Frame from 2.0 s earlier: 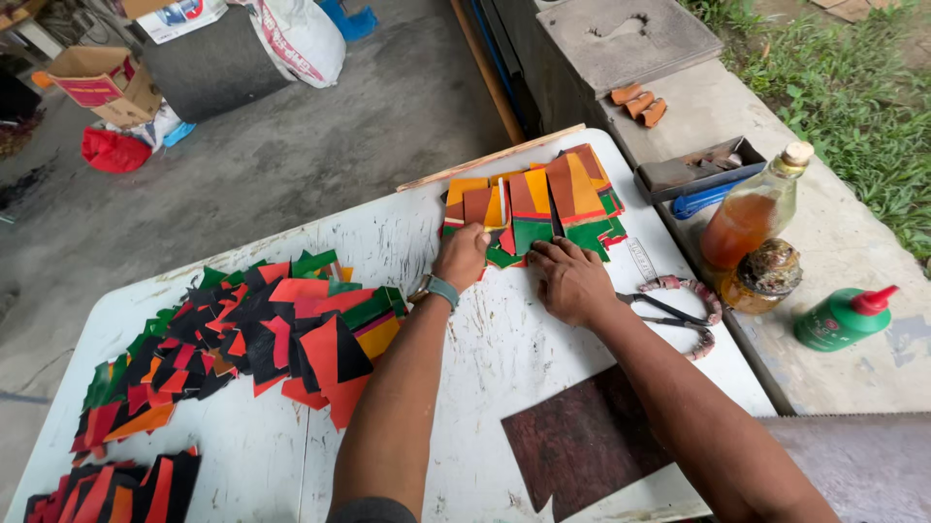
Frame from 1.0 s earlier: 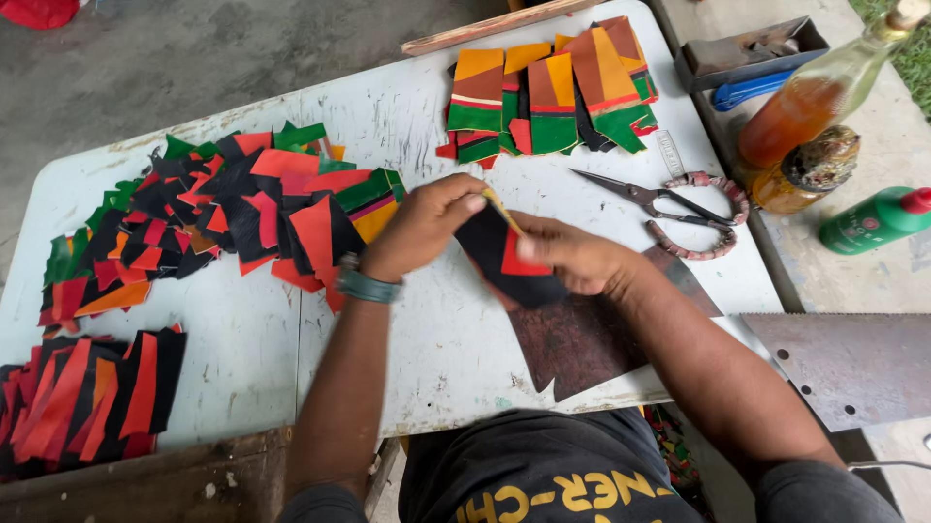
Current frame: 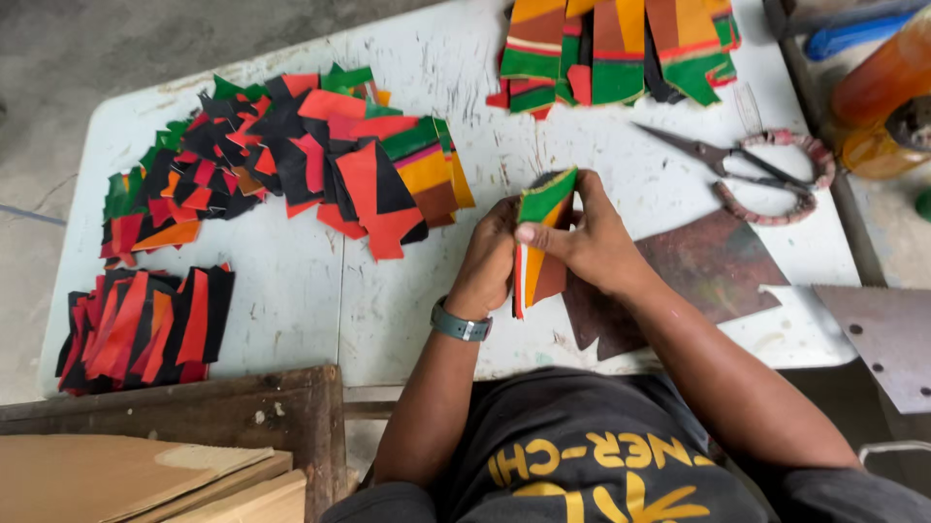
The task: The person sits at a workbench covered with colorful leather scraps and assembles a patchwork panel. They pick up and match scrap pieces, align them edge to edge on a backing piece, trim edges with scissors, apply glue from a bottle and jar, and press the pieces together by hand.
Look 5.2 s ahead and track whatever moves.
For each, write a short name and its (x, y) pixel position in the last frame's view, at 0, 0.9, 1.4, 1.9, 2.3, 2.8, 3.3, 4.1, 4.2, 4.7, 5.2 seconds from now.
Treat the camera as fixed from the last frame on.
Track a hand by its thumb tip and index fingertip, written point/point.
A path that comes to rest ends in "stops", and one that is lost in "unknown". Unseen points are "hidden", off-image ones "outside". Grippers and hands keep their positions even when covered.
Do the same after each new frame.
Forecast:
black leather piece with red triangle: hidden (512, 245) (412, 199) (487, 202) (502, 199) (544, 224) (562, 225) (564, 221) (564, 223) (561, 236) (558, 237)
green, yellow and brown patchwork leather piece: (543, 243) (576, 233) (679, 311) (574, 174) stops
dark brown notched leather backing sheet: (681, 282) (681, 282) (681, 282) (630, 296) (664, 330) (686, 289) stops
left hand: (521, 213)/(539, 203) (502, 231)/(505, 200) (413, 174)/(416, 169) (479, 190)/(481, 161) (483, 183)/(492, 165) (538, 213)/(534, 183) (553, 209)/(545, 183) (552, 198)/(546, 174) (554, 200)/(549, 179) (546, 223)/(545, 190) (550, 222)/(539, 201)
right hand: (524, 231)/(551, 187) (548, 218)/(567, 167) (704, 264)/(726, 249) (645, 309)/(636, 210) (644, 313)/(655, 287) (579, 209)/(579, 201) (580, 206)/(575, 204) (585, 196)/(580, 197) (583, 199)/(578, 199) (584, 228)/(576, 206) (575, 228)/(573, 205)

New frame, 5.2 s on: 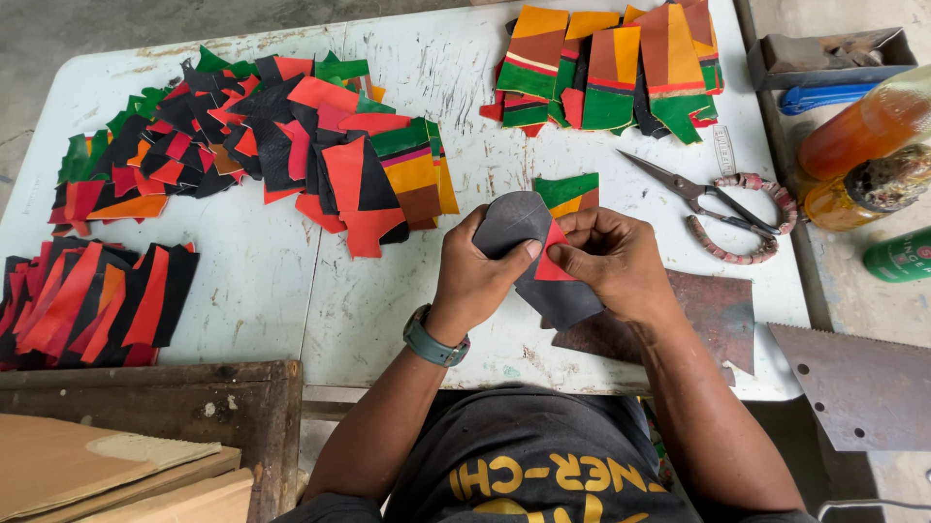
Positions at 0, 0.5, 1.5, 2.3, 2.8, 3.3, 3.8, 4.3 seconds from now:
black leather piece with red triangle: (538, 260) (529, 245) (481, 240) (476, 225) (492, 241) (494, 187) stops
dark brown notched leather backing sheet: (652, 320) (652, 320) (636, 298) (635, 230) (630, 238) (563, 252) (558, 251) (551, 249)
left hand: (532, 245)/(523, 223) (509, 239)/(514, 217) (428, 206)/(470, 202) (410, 195)/(475, 190) (478, 223)/(497, 210) (445, 201)/(509, 200) (441, 203)/(508, 200) (446, 208)/(504, 206)
right hand: (554, 253)/(555, 230) (574, 261)/(599, 198) (673, 279)/(669, 252) (681, 211)/(692, 189) (676, 219)/(682, 194) (574, 221)/(572, 205) (563, 220)/(562, 201) (556, 218)/(557, 202)

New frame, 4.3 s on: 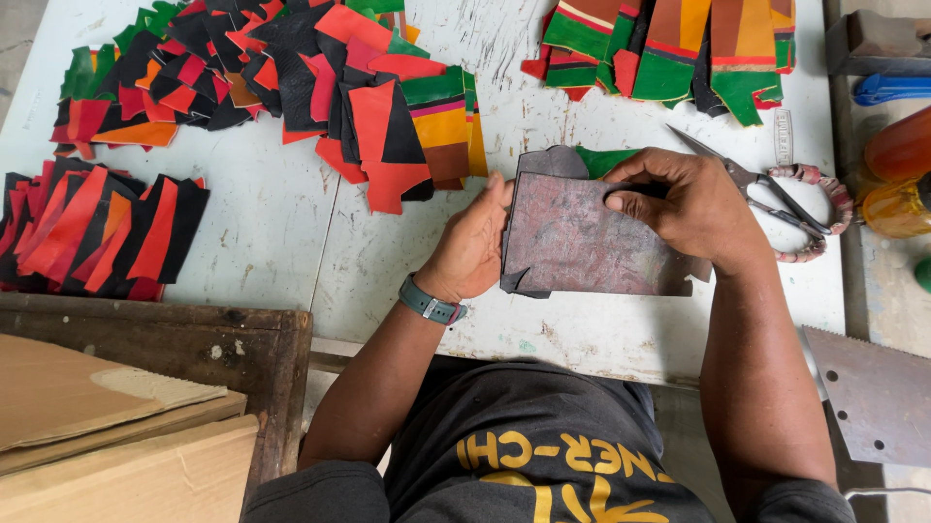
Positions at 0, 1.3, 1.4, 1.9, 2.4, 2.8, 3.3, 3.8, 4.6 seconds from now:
black leather piece with red triangle: (547, 161) (478, 137) (426, 122) (439, 124) (487, 136) stops
green, yellow and brown patchwork leather piece: (605, 161) (605, 161) (605, 161) (591, 244) (637, 109) (603, 117) (582, 120) stops
dark brown notched leather backing sheet: (602, 235) (550, 194) (516, 170) (536, 174) (585, 206) (581, 204) stops
left hand: (492, 179)/(552, 183) (481, 191)/(484, 168) (438, 180)/(440, 147) (449, 184)/(451, 141) (492, 201)/(499, 162) (488, 196)/(493, 157) stops
right hand: (609, 202)/(611, 184) (665, 154)/(701, 106) (672, 155)/(699, 123) (603, 195)/(623, 150) (658, 177)/(635, 156) (654, 177)/(626, 164) (648, 194)/(624, 181) (652, 201)/(624, 181) (672, 197)/(626, 176)

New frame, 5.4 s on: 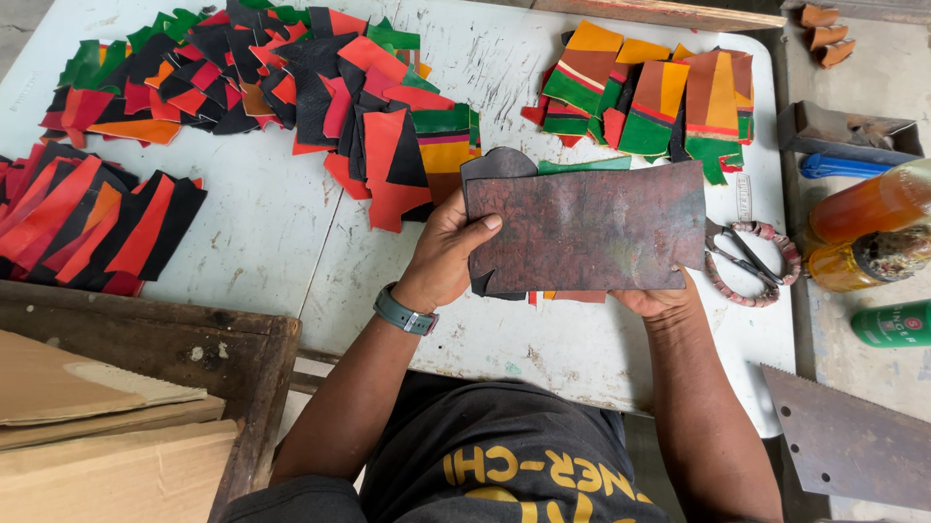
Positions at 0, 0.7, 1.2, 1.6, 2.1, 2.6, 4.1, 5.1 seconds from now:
black leather piece with red triangle: (499, 164) (493, 228) (519, 225) (547, 226) (539, 225) (540, 223) (577, 251) (573, 252)
green, yellow and brown patchwork leather piece: (583, 167) (546, 242) (560, 246) (584, 248) (607, 248) (614, 248) (650, 267) (643, 269)
dark brown notched leather backing sheet: (585, 230) (664, 291) (720, 295) stops
left hand: (497, 221)/(504, 184) (512, 231)/(510, 198) (536, 236)/(537, 190) (564, 238)/(563, 193) (559, 237)/(562, 196) (560, 234)/(561, 193) (602, 224)/(607, 210) (603, 227)/(608, 217)
right hand: (641, 238)/(613, 220) (717, 257)/(748, 224) (571, 241)/(554, 192) (588, 248)/(568, 197) (594, 247)/(589, 219) (598, 247)/(598, 222) (635, 229)/(644, 223) (624, 225)/(630, 218)

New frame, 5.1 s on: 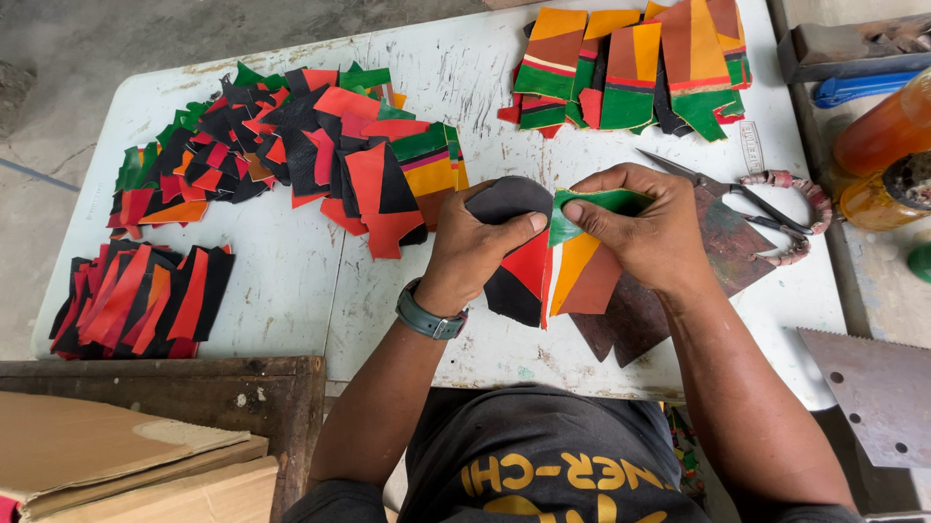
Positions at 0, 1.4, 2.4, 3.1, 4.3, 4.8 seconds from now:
black leather piece with red triangle: (516, 250) (517, 209) (509, 213) (516, 212) stops
green, yellow and brown patchwork leather piece: (591, 253) (599, 213) (602, 209) (608, 195) (603, 225) (609, 219)
left hand: (540, 219)/(545, 207) (539, 233)/(544, 207) (533, 239)/(538, 206) (541, 226)/(535, 200) (546, 245)/(547, 220) (545, 237)/(541, 206)
right hand: (570, 210)/(577, 201) (621, 247)/(586, 212) (569, 246)/(572, 216) (565, 223)/(576, 220) (574, 244)/(571, 206) (565, 238)/(573, 196)

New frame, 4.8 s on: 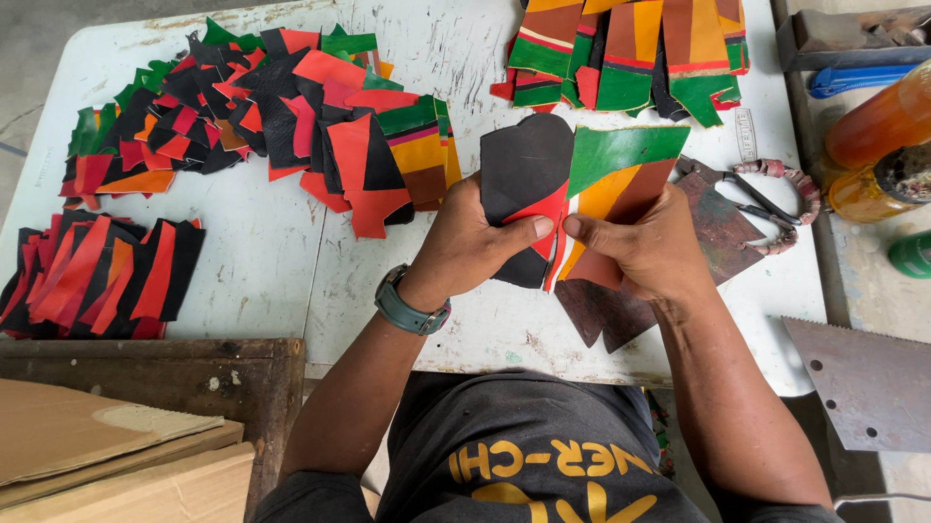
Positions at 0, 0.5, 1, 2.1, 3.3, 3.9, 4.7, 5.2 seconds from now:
black leather piece with red triangle: (525, 196) (516, 180) (524, 181) (513, 164) (532, 156) (539, 170) (522, 184) (526, 185)
green, yellow and brown patchwork leather piece: (614, 205) (602, 191) (609, 201) (598, 169) (628, 165) (629, 188) (616, 192) (626, 186)
right hand: (568, 224)/(577, 180) (560, 200)/(569, 171) (566, 228)/(577, 186) (576, 233)/(588, 161) (584, 218)/(597, 171) (587, 221)/(592, 181) (568, 221)/(576, 189) (575, 211)/(585, 165)

